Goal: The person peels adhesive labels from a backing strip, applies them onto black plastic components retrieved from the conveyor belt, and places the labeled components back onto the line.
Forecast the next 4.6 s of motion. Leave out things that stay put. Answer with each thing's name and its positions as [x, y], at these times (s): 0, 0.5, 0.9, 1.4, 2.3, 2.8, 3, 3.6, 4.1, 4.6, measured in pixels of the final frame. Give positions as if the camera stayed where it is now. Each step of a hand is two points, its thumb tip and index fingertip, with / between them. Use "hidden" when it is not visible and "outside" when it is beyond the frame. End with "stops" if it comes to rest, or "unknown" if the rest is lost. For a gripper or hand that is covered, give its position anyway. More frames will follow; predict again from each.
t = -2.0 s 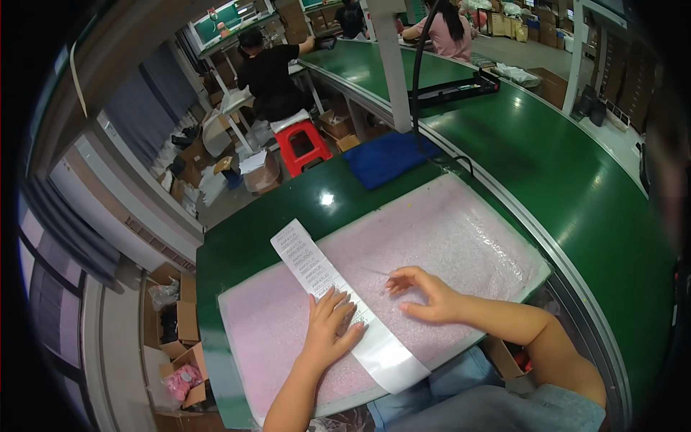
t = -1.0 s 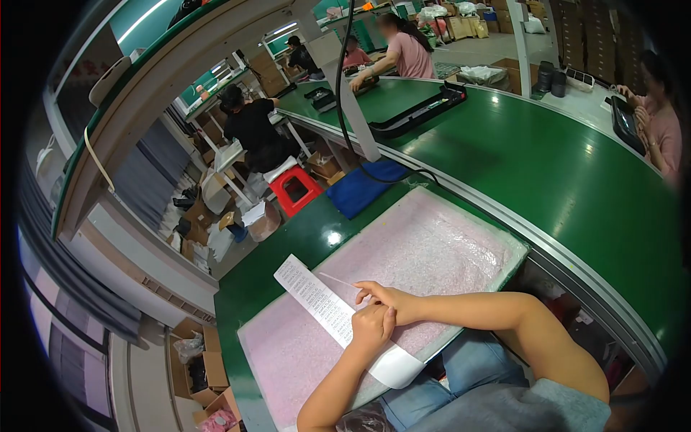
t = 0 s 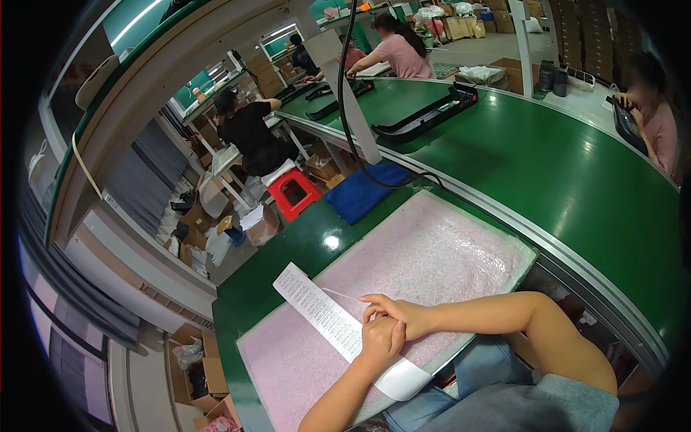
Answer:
black plastic housing with circuit board: [428, 117] [428, 117] [428, 117] [428, 117] [474, 128] [510, 142] [518, 150] [406, 200] [329, 345] [330, 365]
white serial number label: [341, 294] [346, 295] [345, 295] [449, 140] [481, 126] [543, 137] [545, 140] [515, 170] [447, 231] [429, 239]
left hand: [403, 323]/[399, 332] [418, 339]/[400, 339] [422, 341]/[402, 338] [389, 320]/[392, 322] [373, 310]/[372, 306] [375, 311]/[375, 306] [377, 313]/[375, 307] [461, 324]/[418, 265] [354, 368]/[339, 341] [348, 382]/[357, 357]
right hand: [384, 341]/[360, 298] [391, 352]/[361, 302] [393, 351]/[362, 302] [444, 200]/[453, 162] [479, 144]/[487, 133] [533, 160]/[543, 143] [548, 168]/[554, 146] [599, 197]/[612, 175] [457, 224]/[436, 204] [453, 240]/[430, 239]

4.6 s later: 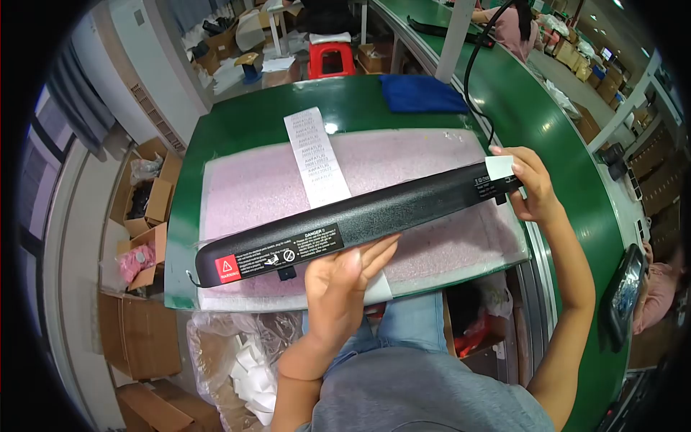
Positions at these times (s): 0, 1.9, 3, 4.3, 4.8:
black plastic housing with circuit board: [356, 221] [346, 207] [388, 194] [434, 195] [511, 47]
white serial number label: [499, 166] [379, 229] [378, 231] [379, 225] hidden
left hand: [359, 255]/[378, 230] [353, 254]/[359, 217] [351, 235]/[349, 221] [295, 242]/[335, 209] [422, 258]/[437, 225]
right hand: [511, 185]/[508, 166] [406, 212]/[410, 219] [404, 210]/[425, 211] [478, 201]/[453, 180] [601, 224]/[616, 204]

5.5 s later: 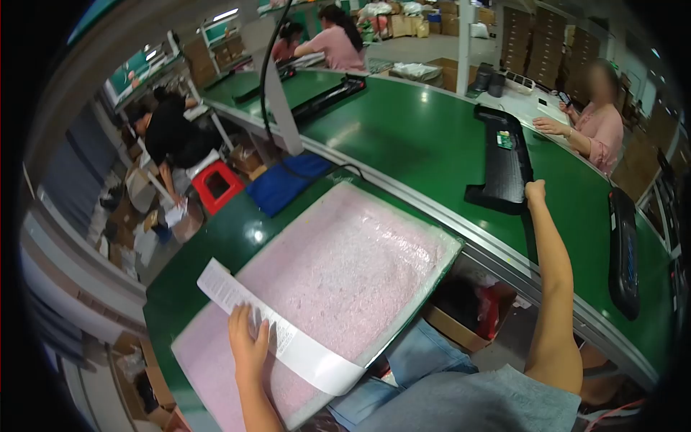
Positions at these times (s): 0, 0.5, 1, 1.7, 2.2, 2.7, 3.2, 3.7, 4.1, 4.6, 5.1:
black plastic housing with circuit board: [504, 160] [457, 183] hidden hidden hidden hidden hidden hidden hidden hidden hidden
white serial number label: hidden hidden hidden [287, 346] [284, 340] [275, 311] [274, 304] [275, 263] [261, 266] [336, 216] [330, 118]
left hand: [258, 323]/[248, 310] [287, 344]/[256, 309] [292, 344]/[266, 312] [300, 364]/[266, 312] [297, 352]/[264, 312] [296, 333]/[269, 311] [305, 340]/[273, 311] [255, 324]/[258, 315] [257, 322]/[254, 314] [254, 321]/[252, 313] [258, 320]/[250, 310]
right hand: [532, 187]/[539, 180] [337, 280]/[325, 267] [290, 330]/[283, 321] [294, 342]/[291, 338] [287, 328]/[283, 323] [287, 308]/[280, 298] [285, 300]/[280, 296] [288, 267]/[284, 269] [285, 302]/[275, 274] [365, 232]/[351, 211] [333, 140]/[337, 120]

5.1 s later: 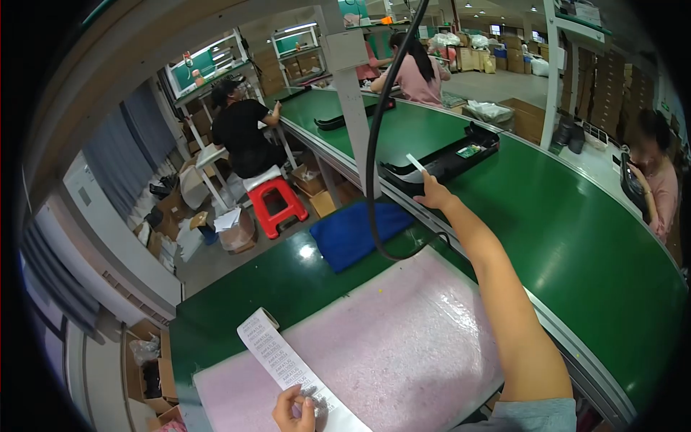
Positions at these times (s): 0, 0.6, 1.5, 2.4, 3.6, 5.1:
black plastic housing with circuit board: [445, 162] [521, 202] [585, 208] outside outside outside
white serial number label: [416, 163] [547, 197] hidden [473, 361] outside outside
left hand: [307, 399]/[299, 388] [302, 399]/[295, 389] outside/[399, 405] outside outside unknown
right hand: [417, 191]/[424, 168] [552, 225]/[557, 204] [655, 293]/[673, 272] [482, 337]/[485, 387] outside outside

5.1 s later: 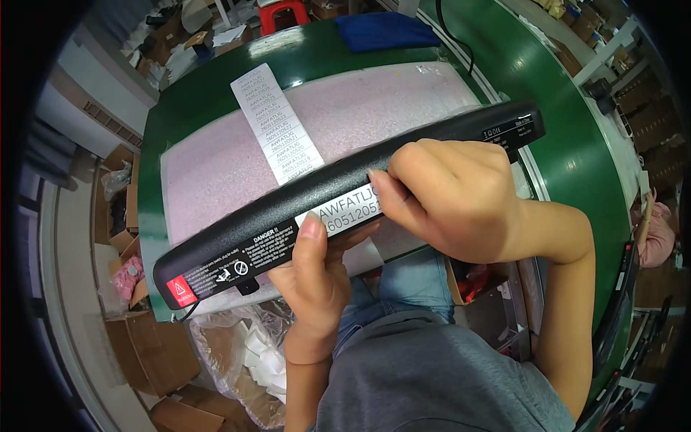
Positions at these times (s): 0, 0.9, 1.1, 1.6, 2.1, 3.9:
black plastic housing with circuit board: [345, 194] [348, 176] [353, 168] [647, 108] [595, 176] hidden
white serial number label: [345, 211] [345, 192] [340, 186] hidden hidden hidden
right hand: [384, 178]/[409, 183] [463, 162]/[422, 138] [501, 115]/[477, 95] [637, 184]/[648, 175] [596, 203]/[600, 205] unknown

